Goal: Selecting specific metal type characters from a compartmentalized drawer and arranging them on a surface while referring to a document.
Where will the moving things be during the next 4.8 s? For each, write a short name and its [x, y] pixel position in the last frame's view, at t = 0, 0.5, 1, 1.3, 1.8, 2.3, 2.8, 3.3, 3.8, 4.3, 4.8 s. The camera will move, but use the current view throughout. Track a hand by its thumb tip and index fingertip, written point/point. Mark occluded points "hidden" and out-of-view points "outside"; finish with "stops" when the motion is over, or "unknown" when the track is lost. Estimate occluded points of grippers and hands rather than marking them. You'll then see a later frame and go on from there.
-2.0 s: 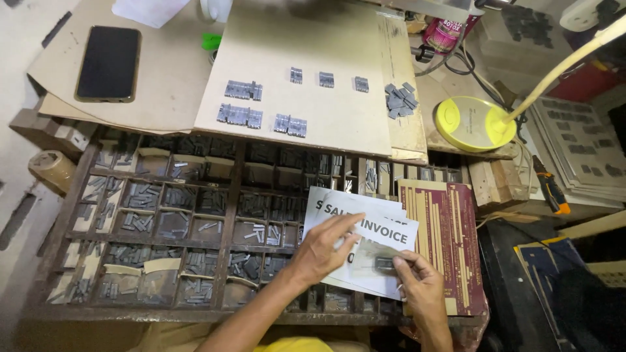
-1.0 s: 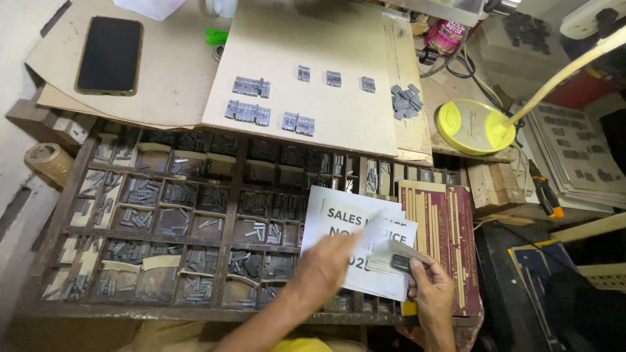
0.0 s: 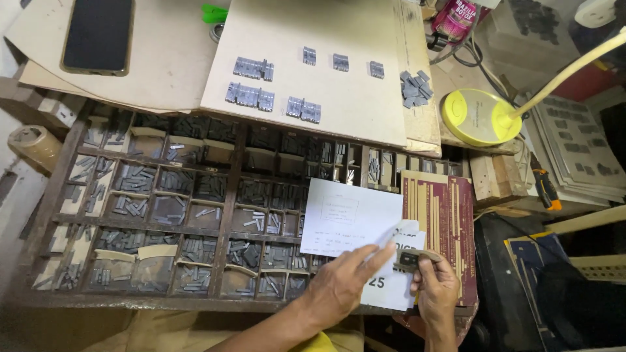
printed sales invoice sheets: [389, 268] [387, 268] [381, 266] [369, 265] [369, 266] [365, 264] [363, 278] [396, 240] [397, 242] [389, 230] [423, 179]
white handwritten sheet: [350, 217] [350, 217] [350, 217] [350, 217] [354, 209] [359, 207] [359, 225] [372, 279] [367, 288] [366, 278] [399, 216]
small grayish receipt slip: [411, 258] [409, 260] [399, 260] [392, 254] [392, 255] [387, 254] [418, 244] [408, 283] [369, 267] [372, 260] [403, 204]
dark metal blade with holes: [409, 259] [411, 261] [403, 267] [398, 266] [398, 266] [396, 272] [400, 284] [404, 297] [378, 285] [386, 270] [461, 241]
left hand: [361, 263]/[387, 244] [363, 271]/[359, 242] [367, 263]/[350, 224] [321, 205]/[309, 176] [329, 207]/[318, 202] [326, 177]/[323, 177] [317, 187]/[316, 185] [340, 241]/[335, 211] [355, 247]/[328, 202] [353, 264]/[347, 248] [390, 210]/[384, 202]
right hand: [423, 260]/[420, 252] [425, 261]/[422, 254] [416, 261]/[412, 255] [410, 259]/[407, 255] [410, 260]/[407, 255] [403, 255]/[399, 259] [414, 253]/[409, 250] [416, 270]/[410, 270] [390, 269]/[397, 253] [405, 267]/[411, 249] [479, 250]/[479, 244]

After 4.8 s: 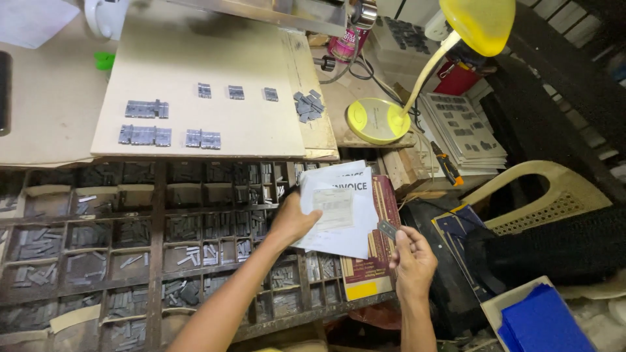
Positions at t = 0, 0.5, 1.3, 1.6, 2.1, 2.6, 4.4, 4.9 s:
dark metal blade with holes: [388, 230] [355, 200] stops
left hand: [319, 216]/[314, 210] [286, 227]/[278, 204] outside/[167, 345] outside outside outside outside unknown
right hand: [399, 233]/[399, 228] [382, 222]/[383, 218] [340, 253]/[336, 254] [200, 259]/[196, 250] [62, 203]/[80, 205] [48, 205]/[47, 206] [105, 269]/[98, 268] [121, 301]/[122, 305]

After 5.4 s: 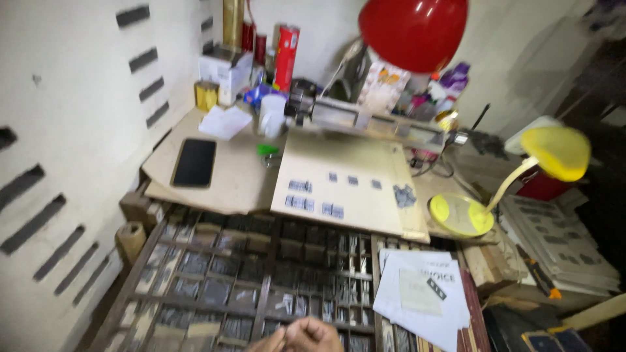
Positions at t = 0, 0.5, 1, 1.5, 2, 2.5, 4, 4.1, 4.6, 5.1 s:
small metal type piece: hidden [297, 340] [300, 350] outside outside outside outside outside [386, 305] [429, 283]
left hand: outside/[286, 328] outside/[291, 333] outside/[295, 337] outside/[297, 336] outside/[302, 340] outside/[310, 346] outside/[309, 350] outside/[310, 350] [383, 308]/[387, 294] [426, 287]/[429, 273]
right hand: [290, 320]/[289, 326] [316, 344]/[300, 343] [317, 351]/[302, 351] outside outside outside outside outside [386, 314]/[390, 308] [427, 290]/[429, 282]

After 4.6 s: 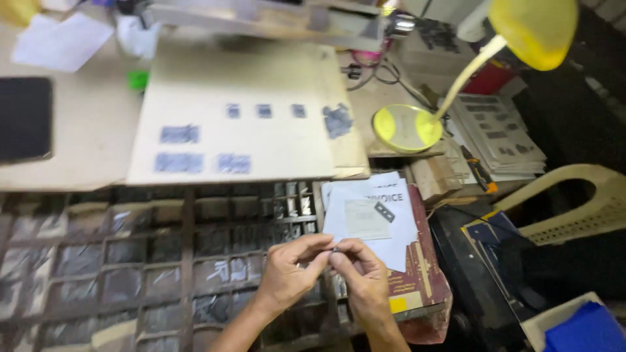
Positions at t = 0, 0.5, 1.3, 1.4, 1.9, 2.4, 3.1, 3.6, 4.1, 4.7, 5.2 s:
small metal type piece: [333, 249] [379, 210] [385, 214] [385, 214] [386, 213] [387, 209] [412, 152] [412, 149] [412, 149] [396, 179] [347, 291]
left hand: [329, 255]/[331, 239] [376, 216]/[378, 200] [380, 223]/[383, 208] [379, 223]/[384, 210] [382, 223]/[384, 209] [382, 218]/[388, 204] [407, 159]/[412, 153] [406, 159]/[411, 150] [407, 158]/[410, 150] [390, 189]/[395, 178] [296, 304]/[304, 292]
right hand: [334, 257]/[337, 249] [377, 218]/[379, 208] [386, 221]/[395, 207] [387, 222]/[399, 207] [388, 222]/[404, 208] [388, 218]/[406, 203] [413, 157]/[436, 142] [414, 155]/[437, 139] [413, 155]/[431, 138] [400, 187]/[396, 181] [351, 296]/[346, 289]

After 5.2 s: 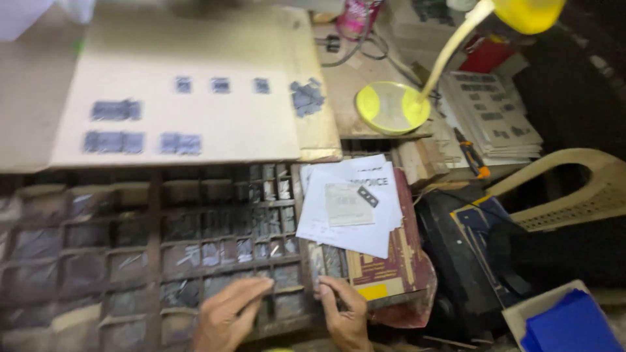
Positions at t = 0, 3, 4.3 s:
small metal type piece: [319, 283] hidden [206, 112]
left hand: [262, 296]/[270, 284] [205, 335]/[201, 278] [193, 291]/[178, 268]
right hand: [323, 287]/[318, 280] [212, 292]/[210, 295] [209, 112]/[207, 125]

